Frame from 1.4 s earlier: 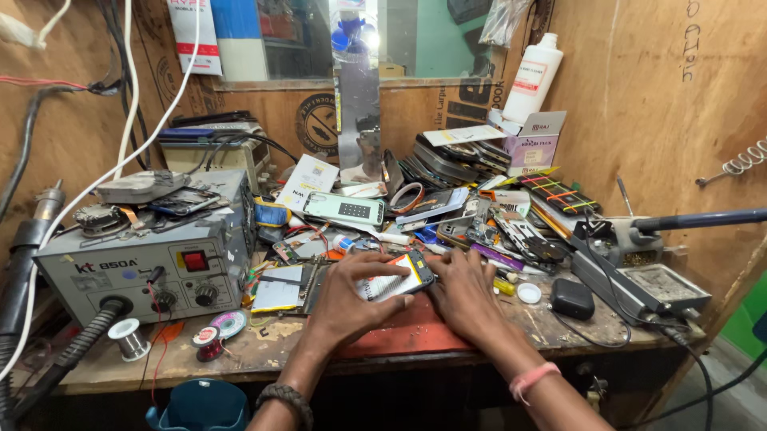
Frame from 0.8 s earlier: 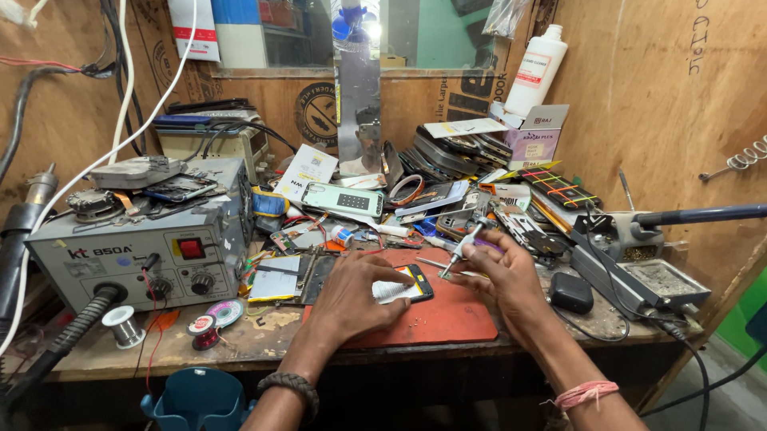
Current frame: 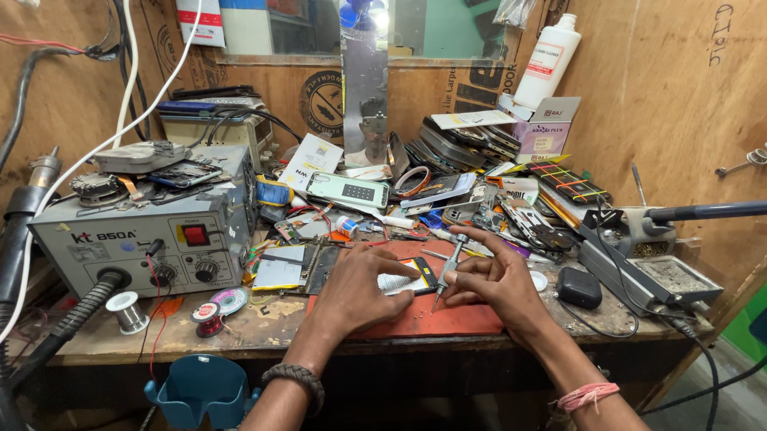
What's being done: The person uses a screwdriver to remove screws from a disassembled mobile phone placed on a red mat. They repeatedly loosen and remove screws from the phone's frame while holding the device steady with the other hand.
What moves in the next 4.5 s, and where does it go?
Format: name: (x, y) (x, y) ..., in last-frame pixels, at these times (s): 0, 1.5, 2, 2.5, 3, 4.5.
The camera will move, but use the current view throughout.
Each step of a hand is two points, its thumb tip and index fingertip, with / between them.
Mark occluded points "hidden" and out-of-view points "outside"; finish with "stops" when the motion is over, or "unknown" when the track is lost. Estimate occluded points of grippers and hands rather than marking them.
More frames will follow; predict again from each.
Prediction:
precision screwdriver: (449, 269) (465, 255) (466, 257) (464, 257) (465, 256) (448, 248)
right hand: (451, 278)/(451, 229) (474, 255)/(479, 222) (467, 258)/(475, 224) (466, 257)/(474, 224) (466, 257)/(476, 223) (443, 260)/(449, 209)

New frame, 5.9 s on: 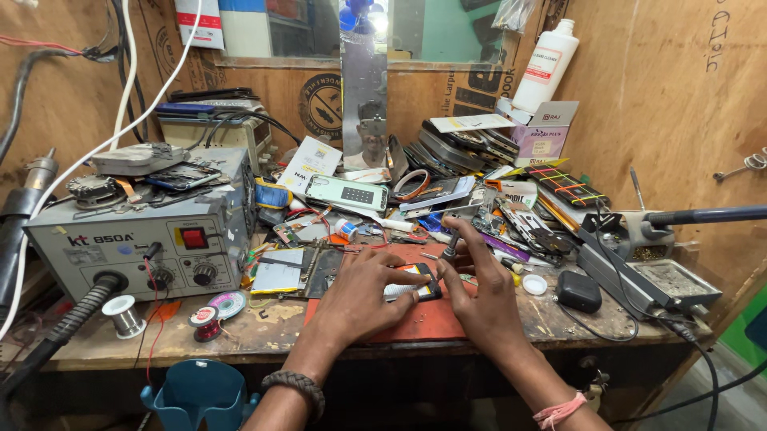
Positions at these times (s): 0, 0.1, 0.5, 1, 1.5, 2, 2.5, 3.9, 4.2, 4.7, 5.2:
opened phone with white battery: (399, 287) (400, 288) (400, 288) (399, 288) (399, 288) (396, 290) (398, 287) (378, 289) (378, 289) (378, 289) (390, 287)
precision screwdriver: (449, 253) (450, 255) (451, 250) (451, 249) (444, 251) (427, 249) (450, 249) (441, 247) (443, 254) (437, 255) (445, 255)
left hand: (409, 299)/(424, 284) (410, 300)/(423, 283) (412, 299)/(424, 284) (412, 298)/(425, 284) (409, 297)/(424, 284) (412, 299)/(422, 281) (410, 298)/(423, 285) (446, 331)/(437, 320) (441, 325)/(434, 311) (433, 316)/(430, 299) (386, 290)/(384, 268)
right hand: (439, 265)/(448, 217) (435, 264)/(450, 218) (442, 261)/(452, 217) (438, 263)/(451, 216) (433, 264)/(438, 217) (418, 260)/(414, 217) (443, 262)/(451, 215) (428, 264)/(440, 214) (430, 270)/(441, 222) (424, 270)/(435, 219) (440, 270)/(444, 221)

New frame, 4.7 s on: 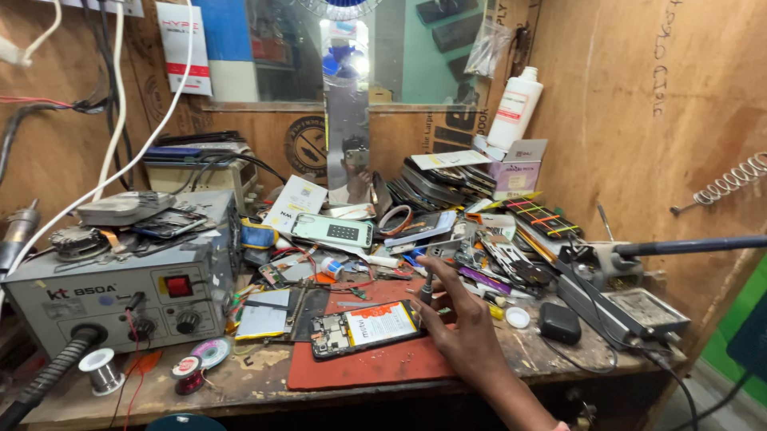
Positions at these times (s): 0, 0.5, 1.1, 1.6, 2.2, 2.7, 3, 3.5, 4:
opened phone with white battery: (368, 328) (381, 325) (388, 329) (381, 326) stops
left hand: (423, 353)/(421, 336) (378, 328)/(376, 305) (401, 346)/(407, 318) (392, 326)/(393, 309) (397, 346)/(394, 311) (395, 348)/(393, 316) (389, 349)/(391, 318) (385, 340)/(391, 315) (385, 338)/(391, 316)

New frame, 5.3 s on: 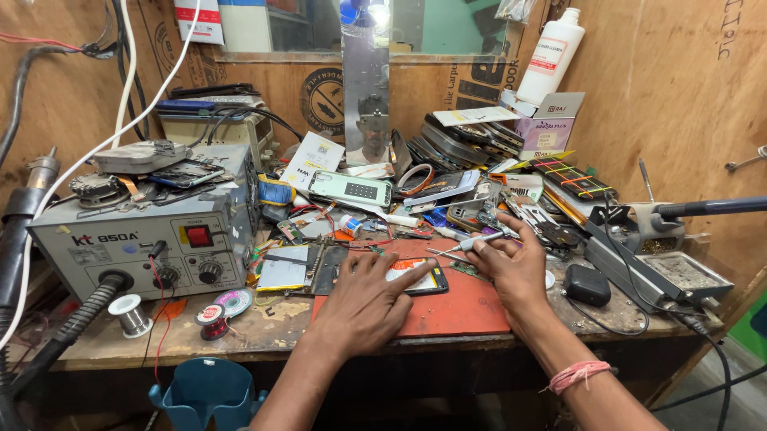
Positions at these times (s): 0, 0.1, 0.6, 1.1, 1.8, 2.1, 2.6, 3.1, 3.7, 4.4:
opened phone with white battery: (404, 277) (403, 275) (402, 276) (403, 277) (408, 278) (420, 279) stops
left hand: (402, 294)/(431, 259) (405, 294)/(429, 266) (406, 295)/(428, 271) (404, 295)/(428, 270) (413, 279)/(412, 238) (417, 268)/(429, 240) (417, 273)/(427, 253) stops
right hand: (478, 244)/(497, 216) (477, 244)/(494, 218) (475, 240)/(490, 219) (474, 242)/(486, 220) (473, 241)/(486, 219) (475, 238)/(493, 213) (473, 238)/(496, 215) (473, 241)/(497, 215) (478, 237)/(504, 210) (459, 230)/(485, 198)

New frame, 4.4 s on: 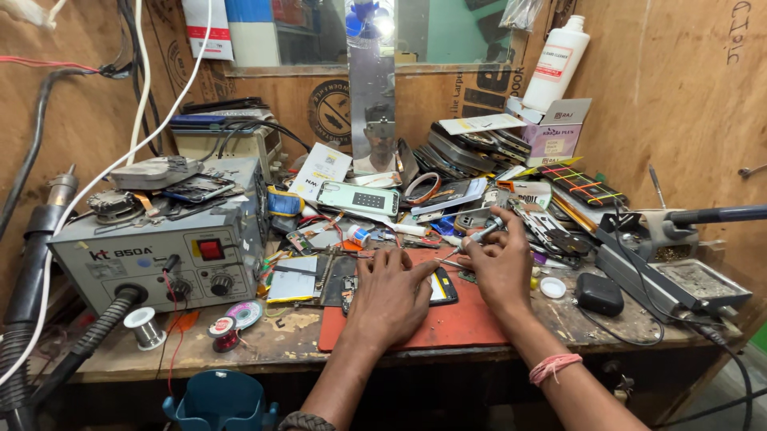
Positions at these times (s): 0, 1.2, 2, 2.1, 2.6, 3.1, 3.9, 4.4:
precision screwdriver: (472, 241) (454, 235) (454, 232) (451, 238) (454, 235) (455, 233) (460, 232) (452, 235)
left hand: (426, 283)/(434, 264) (427, 281)/(437, 261) (427, 282)/(437, 262) (426, 282)/(436, 264) (427, 283)/(436, 263) (426, 284)/(432, 268) (420, 281)/(414, 270) (420, 281)/(415, 266)
right hand: (467, 240)/(492, 208) (446, 245)/(454, 198) (445, 240)/(451, 201) (454, 238)/(451, 195) (450, 237)/(452, 195) (441, 234)/(450, 201) (445, 240)/(458, 202) (442, 245)/(450, 199)

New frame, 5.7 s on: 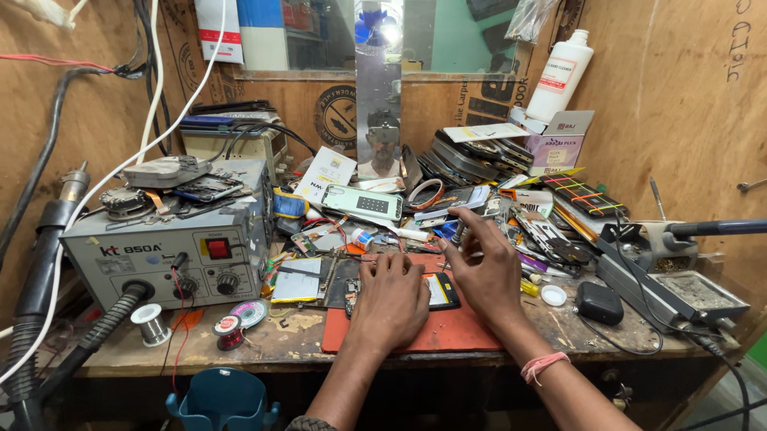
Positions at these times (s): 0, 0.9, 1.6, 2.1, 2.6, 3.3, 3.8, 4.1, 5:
precision screwdriver: (457, 238) (455, 237) (452, 238) (454, 238) (454, 237) (473, 244) (472, 254) (460, 283) (481, 256)
right hand: (442, 245)/(452, 209) (440, 244)/(448, 205) (435, 247)/(444, 206) (442, 245)/(453, 203) (450, 238)/(455, 201) (462, 234)/(481, 206) (476, 247)/(481, 218) (460, 280)/(457, 240) (486, 246)/(496, 230)

